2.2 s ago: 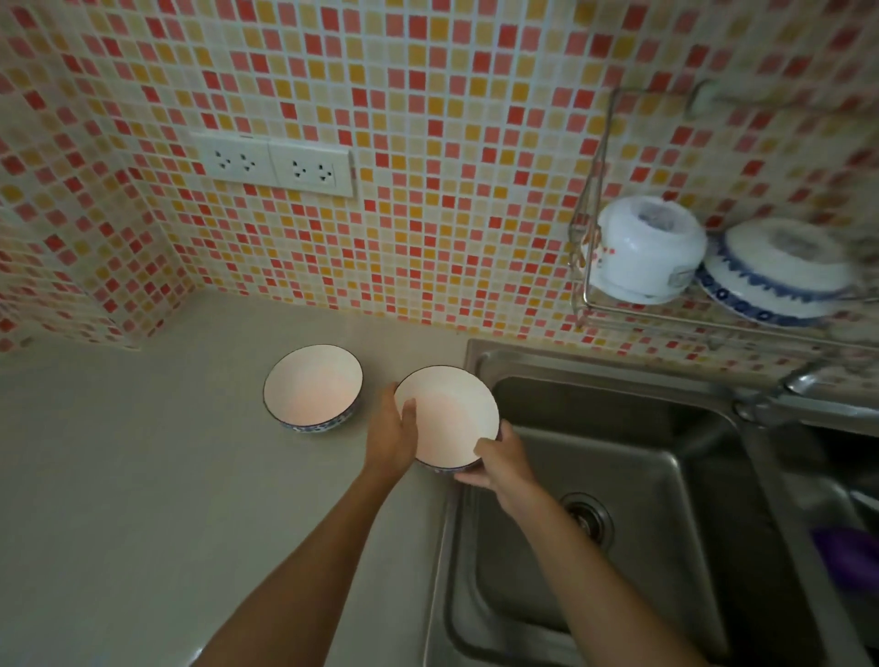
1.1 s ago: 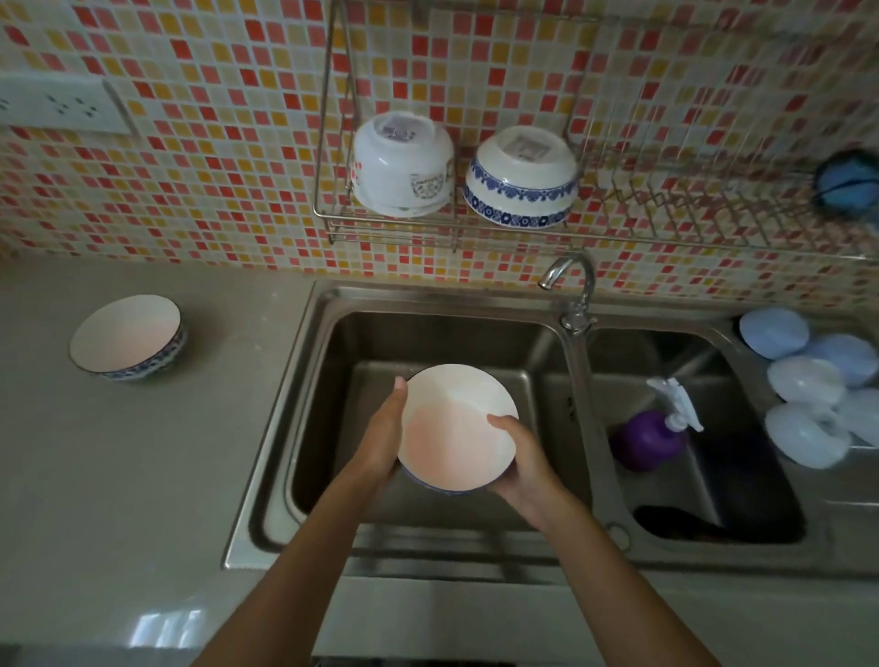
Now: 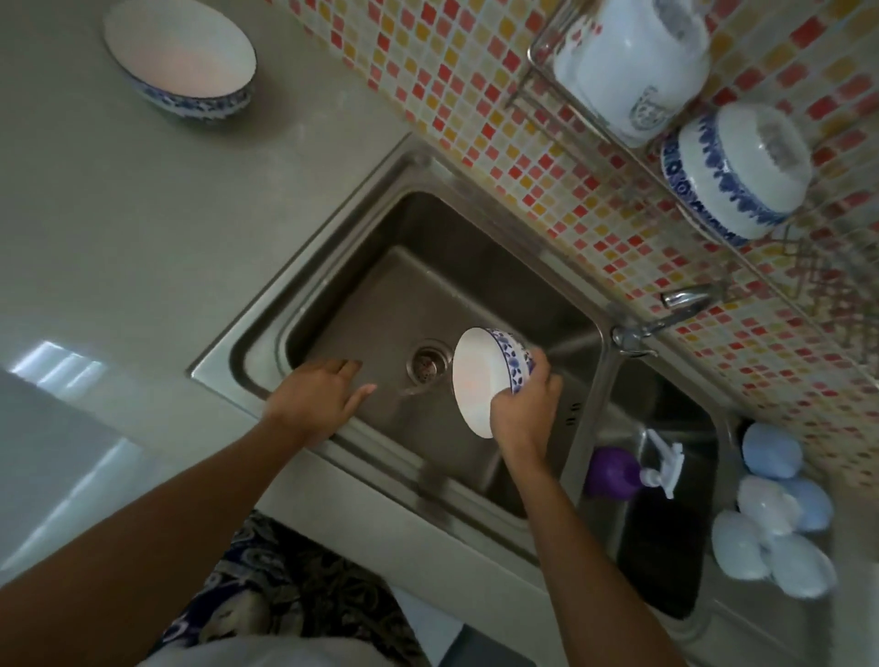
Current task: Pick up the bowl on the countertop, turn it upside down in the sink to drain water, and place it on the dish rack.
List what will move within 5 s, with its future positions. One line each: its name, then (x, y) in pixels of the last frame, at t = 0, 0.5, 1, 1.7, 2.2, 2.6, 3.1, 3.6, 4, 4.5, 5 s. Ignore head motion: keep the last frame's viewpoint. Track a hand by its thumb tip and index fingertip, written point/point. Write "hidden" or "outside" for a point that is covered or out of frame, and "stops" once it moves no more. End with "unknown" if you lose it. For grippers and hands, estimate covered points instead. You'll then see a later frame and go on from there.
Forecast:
white bowl with blue floral pattern: (492, 380) (493, 361) (494, 363) (680, 201) (791, 117) (779, 26) (695, 26) (611, 83) (609, 93) (617, 75) (617, 75)
left hand: (374, 383)/(358, 361) (369, 390)/(353, 360) (433, 332)/(433, 287) (722, 91)/(737, 73) outside outside outside (644, 94)/outside (624, 112)/outside (641, 96)/(712, 14) (593, 69)/outside
right hand: (509, 397)/(537, 352) (501, 405)/(525, 341) (522, 396)/(526, 381) (808, 240)/(779, 230) outside (857, 44)/outside (705, 106)/outside (650, 143)/(720, 12) (671, 131)/(753, 54) (691, 176)/(760, 159) (659, 173)/(755, 127)

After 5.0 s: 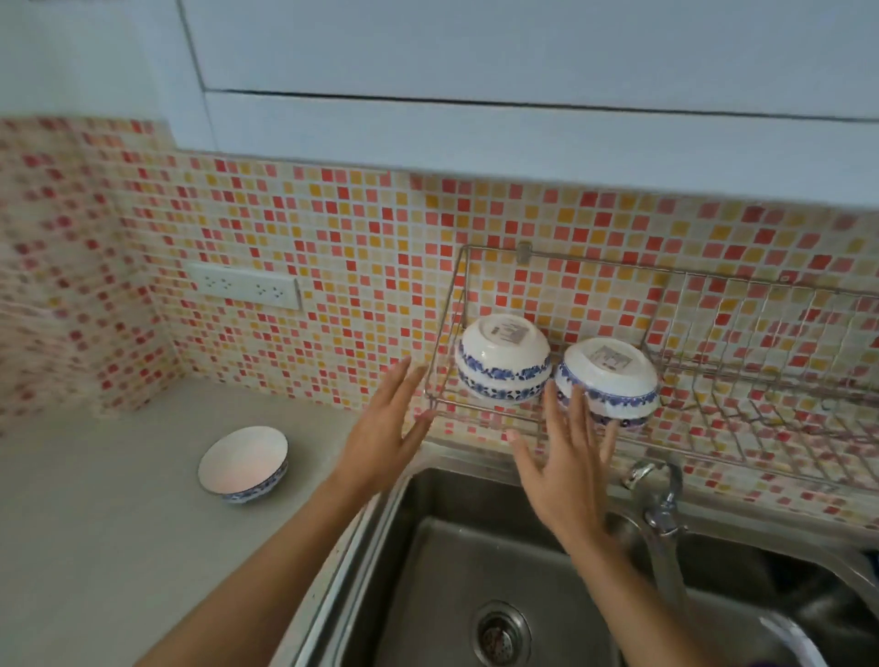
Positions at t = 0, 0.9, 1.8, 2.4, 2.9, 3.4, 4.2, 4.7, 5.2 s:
white bowl with blue floral pattern: (243, 463) (227, 475) (280, 487) (410, 608) outside outside outside outside (548, 540)
left hand: (436, 406)/(424, 356) (186, 479)/(175, 477) (223, 476)/(238, 466) (351, 574)/(371, 560) (435, 621)/(449, 609) outside outside outside (488, 466)/(479, 414)
right hand: (510, 431)/(549, 380) (215, 482)/(253, 485) (312, 494)/(314, 501) (465, 592)/(452, 597) outside outside outside/(527, 657) outside (580, 577)/(581, 557)

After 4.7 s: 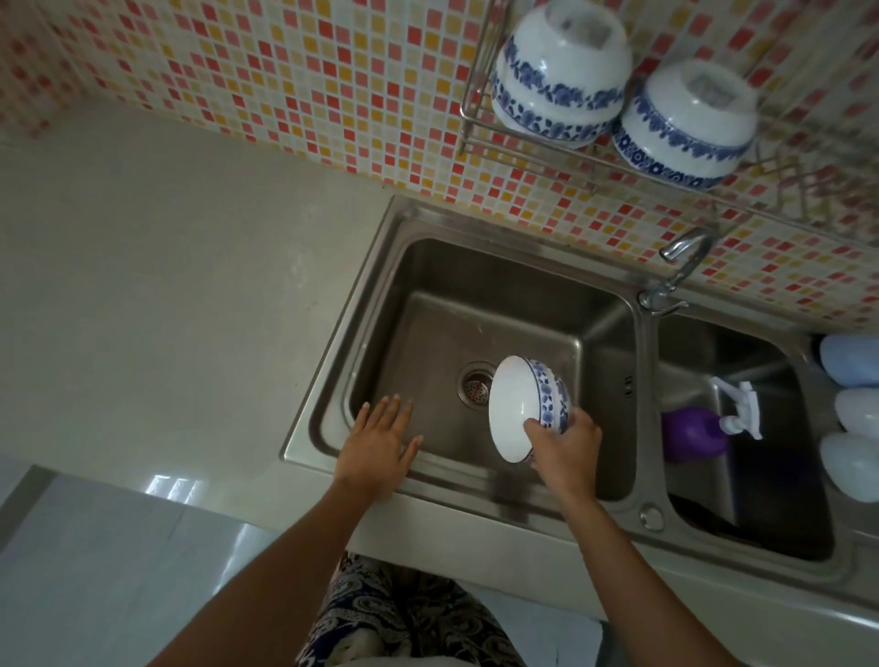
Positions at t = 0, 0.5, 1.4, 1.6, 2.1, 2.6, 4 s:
white bowl with blue floral pattern: (529, 407) (630, 287) outside (850, 14) (728, 83) (720, 91) (721, 97)
left hand: (418, 431)/(408, 393) (593, 188)/(594, 113) (671, 137)/(646, 76) (673, 135)/(650, 69) (649, 141)/(643, 72) (653, 146)/(639, 80) (616, 100)/(610, 24)
right hand: (523, 423)/(560, 407) (666, 321)/(664, 305) (873, 56)/outside (782, 98)/outside (704, 152)/(801, 32) (703, 158)/(777, 42) (698, 152)/(747, 65)

